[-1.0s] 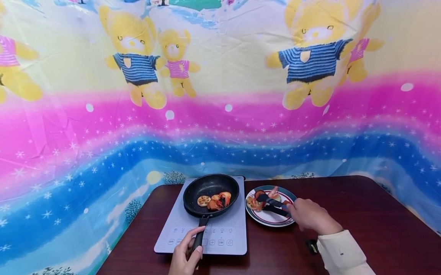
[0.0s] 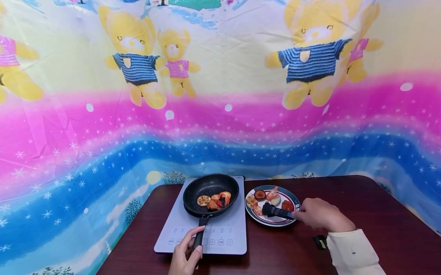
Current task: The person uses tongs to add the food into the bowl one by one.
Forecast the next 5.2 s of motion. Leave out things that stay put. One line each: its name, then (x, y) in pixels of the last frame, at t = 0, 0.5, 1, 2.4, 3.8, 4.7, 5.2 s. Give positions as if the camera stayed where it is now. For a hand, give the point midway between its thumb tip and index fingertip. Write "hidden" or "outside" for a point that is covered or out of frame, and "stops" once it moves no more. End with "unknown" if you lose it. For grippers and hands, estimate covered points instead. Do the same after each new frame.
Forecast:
black kitchen tongs: (280, 212) (280, 206) (277, 206) (274, 207) (270, 208) (273, 204) (255, 188)
red and white shrimp: (258, 209) (260, 210) (261, 211) (262, 214) (261, 214) (263, 209) (237, 183)
right hand: (301, 222) (301, 216) (297, 215) (294, 216) (288, 219) (294, 215) (274, 203)

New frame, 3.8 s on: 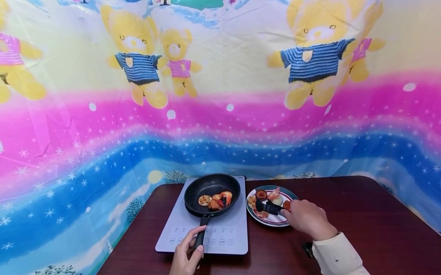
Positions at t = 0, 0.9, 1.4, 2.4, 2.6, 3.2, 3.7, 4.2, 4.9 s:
black kitchen tongs: (271, 208) (275, 204) (256, 188) (246, 200) (245, 202) (241, 199) (246, 200) (260, 192) (266, 203)
red and white shrimp: (263, 214) (265, 209) (239, 183) (225, 191) (223, 192) (220, 190) (223, 200) stops
right hand: (289, 220) (296, 215) (275, 204) (266, 214) (266, 215) (264, 212) (266, 206) (278, 207) (281, 213)

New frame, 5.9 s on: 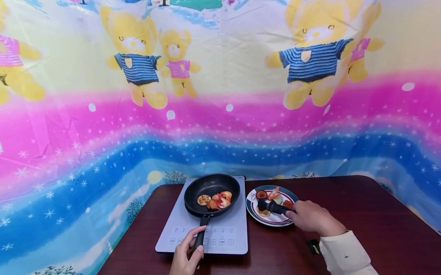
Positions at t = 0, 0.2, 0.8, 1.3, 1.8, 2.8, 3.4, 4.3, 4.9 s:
black kitchen tongs: (275, 208) (272, 208) (268, 205) (264, 208) (266, 208) (270, 206) (271, 204) (248, 193) (249, 201)
lotus root slice: (264, 212) (262, 212) (259, 210) (260, 206) (260, 204) (265, 203) (264, 201) (235, 186) (234, 194)
right hand: (293, 221) (288, 222) (282, 218) (279, 222) (278, 220) (284, 220) (286, 219) (264, 204) (259, 209)

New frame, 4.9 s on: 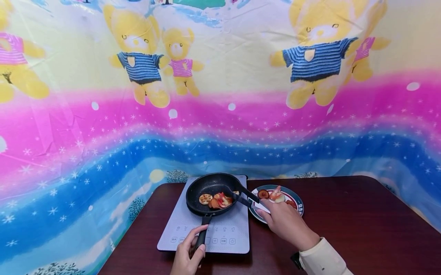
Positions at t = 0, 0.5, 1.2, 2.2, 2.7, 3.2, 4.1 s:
black kitchen tongs: (251, 200) (237, 203) (237, 202) (242, 200) (255, 193) (282, 188) (275, 204)
red and white shrimp: (224, 200) (224, 200) (216, 204) stops
lotus root slice: (236, 193) (226, 196) (226, 198) (220, 202) stops
right hand: (261, 209) (254, 216) (254, 216) (258, 216) (275, 207) (296, 199) (293, 211)

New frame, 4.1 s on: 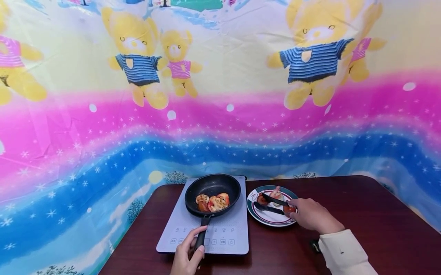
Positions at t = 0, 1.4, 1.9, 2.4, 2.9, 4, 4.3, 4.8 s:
black kitchen tongs: (274, 205) (276, 206) (279, 203) (276, 208) (277, 207) (276, 194) (271, 190) (249, 198)
brown mushroom cap: (262, 199) (262, 206) (264, 206) (263, 207) (264, 206) (263, 191) (256, 181) (232, 191)
right hand: (291, 211) (293, 211) (296, 209) (292, 215) (295, 220) (293, 208) (285, 203) (268, 208)

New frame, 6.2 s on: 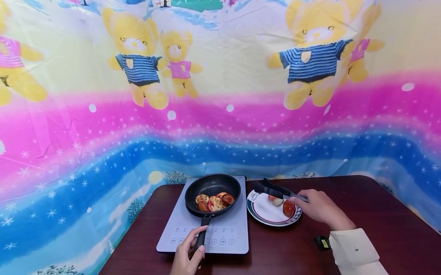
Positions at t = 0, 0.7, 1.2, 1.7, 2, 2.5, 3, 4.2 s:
black kitchen tongs: (278, 191) (291, 195) (285, 199) (284, 203) (285, 209) (286, 211) (280, 211) (278, 211)
pale round food slice: (277, 201) (277, 201) (275, 202) (274, 204) (271, 206) (267, 207) (265, 210) (257, 210)
right hand: (296, 201) (311, 207) (300, 209) (301, 212) (305, 217) (306, 217) (304, 217) (299, 215)

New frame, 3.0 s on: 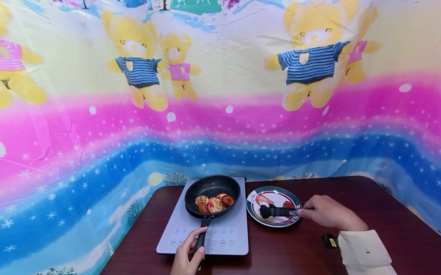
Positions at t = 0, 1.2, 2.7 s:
black kitchen tongs: (280, 212) (277, 211) (249, 195)
pale round food slice: (264, 210) (257, 211) (232, 192)
right hand: (303, 218) (299, 216) (265, 203)

